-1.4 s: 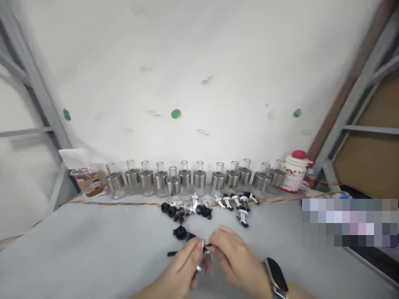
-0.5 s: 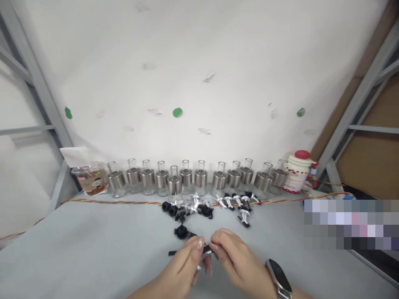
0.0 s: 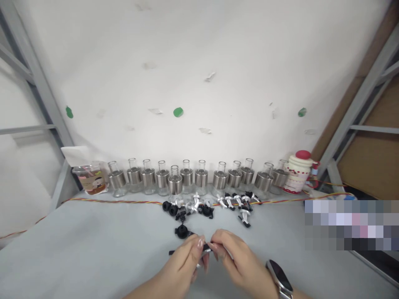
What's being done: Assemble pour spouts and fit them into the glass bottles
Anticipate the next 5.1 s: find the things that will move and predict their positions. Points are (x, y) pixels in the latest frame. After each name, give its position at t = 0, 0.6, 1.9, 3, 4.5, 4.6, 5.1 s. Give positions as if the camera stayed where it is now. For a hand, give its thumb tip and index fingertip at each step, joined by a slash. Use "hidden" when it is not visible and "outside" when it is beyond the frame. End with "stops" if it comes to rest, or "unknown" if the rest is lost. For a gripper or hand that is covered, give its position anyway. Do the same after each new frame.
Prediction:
silver metal pour spout: (222, 201) (222, 201) (222, 201) (220, 202) (208, 233) (206, 236) (202, 241)
left hand: (202, 238)/(207, 263) (203, 241)/(211, 266) (204, 234)/(204, 241) (191, 226)/(195, 220) (197, 228)/(201, 220) (195, 226)/(200, 235) (189, 225)/(196, 241)
right hand: (215, 246)/(214, 255) (215, 246)/(215, 258) (207, 258)/(200, 241) (222, 210)/(218, 206) (213, 239)/(212, 249) (212, 242)/(207, 248) (212, 245)/(205, 249)

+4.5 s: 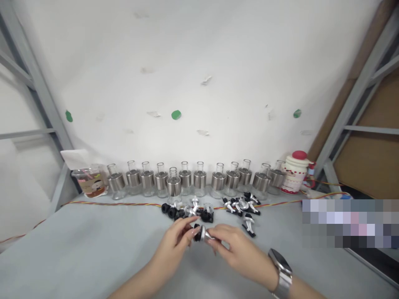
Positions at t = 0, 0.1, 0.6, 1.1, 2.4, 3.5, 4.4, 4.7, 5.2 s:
black rubber stopper: (197, 233) (196, 235) (192, 241) (192, 245) (195, 229) (205, 239) (203, 241) stops
silver metal pour spout: (206, 234) (204, 237) (200, 242) (199, 247) (201, 234) (199, 234) (197, 236) stops
left hand: (196, 229)/(200, 221) (193, 227)/(198, 236) (188, 226)/(194, 242) (192, 233)/(199, 242) (188, 220)/(199, 245) (203, 245)/(203, 252) (202, 239)/(205, 249) (201, 241)/(203, 249) (200, 241)/(202, 251)
right hand: (211, 240)/(210, 250) (210, 243)/(206, 249) (210, 246)/(203, 250) (213, 256)/(200, 258) (205, 240)/(202, 247) (211, 241)/(200, 231) (206, 248)/(195, 229) (203, 251)/(193, 232) (203, 250)/(193, 233)

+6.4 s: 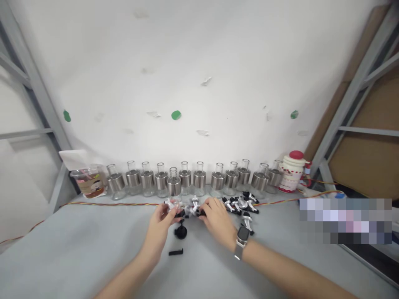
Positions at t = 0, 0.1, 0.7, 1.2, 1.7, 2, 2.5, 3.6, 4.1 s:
black rubber stopper: (185, 227) (183, 225) (175, 216) (185, 236) (169, 215) (170, 216) hidden (195, 255) (197, 262)
silver metal pour spout: (171, 205) (172, 206) (177, 209) (190, 227) (171, 208) (172, 209) (174, 208) (200, 246) (202, 254)
left hand: (178, 205)/(178, 203) (178, 206)/(179, 204) (183, 208)/(184, 208) (199, 230)/(198, 233) (170, 200)/(176, 209) (171, 201)/(176, 210) (178, 206)/(183, 216) (205, 256)/(204, 247) (205, 263)/(209, 250)
right hand: (202, 217)/(201, 212) (200, 215)/(201, 212) (205, 217)/(206, 220) (216, 216)/(217, 218) (202, 217)/(201, 212) (190, 219)/(188, 214) (197, 221)/(198, 226) (205, 232)/(212, 242) (203, 235)/(213, 245)

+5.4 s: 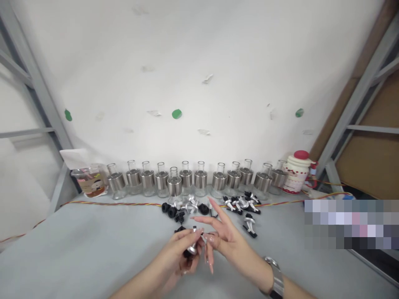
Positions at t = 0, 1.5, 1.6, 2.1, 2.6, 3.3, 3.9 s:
black rubber stopper: (188, 253) (186, 239) (186, 238) (185, 245) (185, 252) (183, 243) (182, 243)
silver metal pour spout: (193, 244) (190, 229) (190, 229) (193, 241) (192, 249) (191, 241) (189, 240)
black spout cap with strap: (199, 232) (204, 224) (210, 215) (204, 239) (201, 245) (207, 248) (203, 250)
left hand: (201, 228)/(202, 244) (199, 227)/(194, 231) (204, 235)/(195, 232) (191, 220)/(193, 251) (197, 228)/(191, 258) (201, 242)/(192, 255) (196, 238)/(190, 256)
right hand: (211, 234)/(211, 199) (210, 225)/(210, 238) (214, 216)/(214, 229) (211, 236)/(213, 248) (211, 244)/(211, 254) (211, 249)/(212, 258) (208, 251)/(211, 260)

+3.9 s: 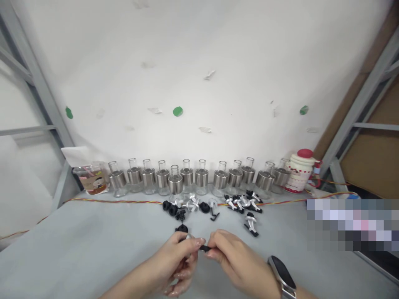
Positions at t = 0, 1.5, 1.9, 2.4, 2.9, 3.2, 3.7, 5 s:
silver metal pour spout: (190, 238) (190, 241) (187, 236) (194, 243) (229, 194) hidden hidden hidden
black spout cap with strap: (204, 248) (207, 250) (207, 240) (205, 247) hidden hidden hidden hidden
black rubber stopper: (181, 229) (181, 229) (181, 229) (181, 229) (181, 229) (181, 229) (182, 231) (190, 234)
silver metal pour spout: (213, 206) (213, 206) (213, 206) (213, 206) (213, 206) (213, 206) (219, 211) (197, 236)
left hand: (197, 237)/(191, 254) (202, 244)/(196, 248) (199, 237)/(191, 248) (197, 234)/(197, 260) (175, 205)/(179, 203) (178, 206)/(183, 202) (186, 230)/(186, 224) (189, 220)/(191, 240)
right hand: (210, 250)/(212, 259) (211, 252)/(213, 262) (211, 238)/(209, 251) (210, 238)/(208, 256) (229, 198)/(233, 203) (225, 206)/(216, 195) (223, 210)/(216, 205) (205, 232)/(205, 242)

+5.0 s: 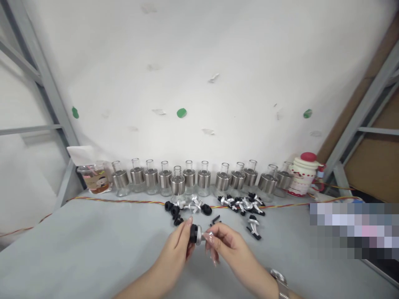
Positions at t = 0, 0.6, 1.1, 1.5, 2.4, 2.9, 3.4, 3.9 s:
black rubber stopper: (193, 234) (194, 246) (195, 244) (200, 228) (210, 236) (211, 240) (210, 242) (208, 237)
silver metal pour spout: (202, 236) (202, 247) (203, 245) (207, 230) hidden hidden hidden hidden
left hand: (193, 220)/(194, 241) (203, 257)/(198, 238) (194, 231)/(197, 247) (195, 220)/(203, 242) (207, 239)/(208, 247) (209, 246)/(210, 252) (210, 247)/(210, 254) (209, 240)/(212, 247)
right hand: (208, 233)/(208, 243) (212, 251)/(210, 264) (204, 242)/(209, 263) (209, 226)/(206, 240) (216, 245)/(204, 223) (215, 248)/(204, 231) (211, 249)/(200, 238) (211, 248)/(198, 229)

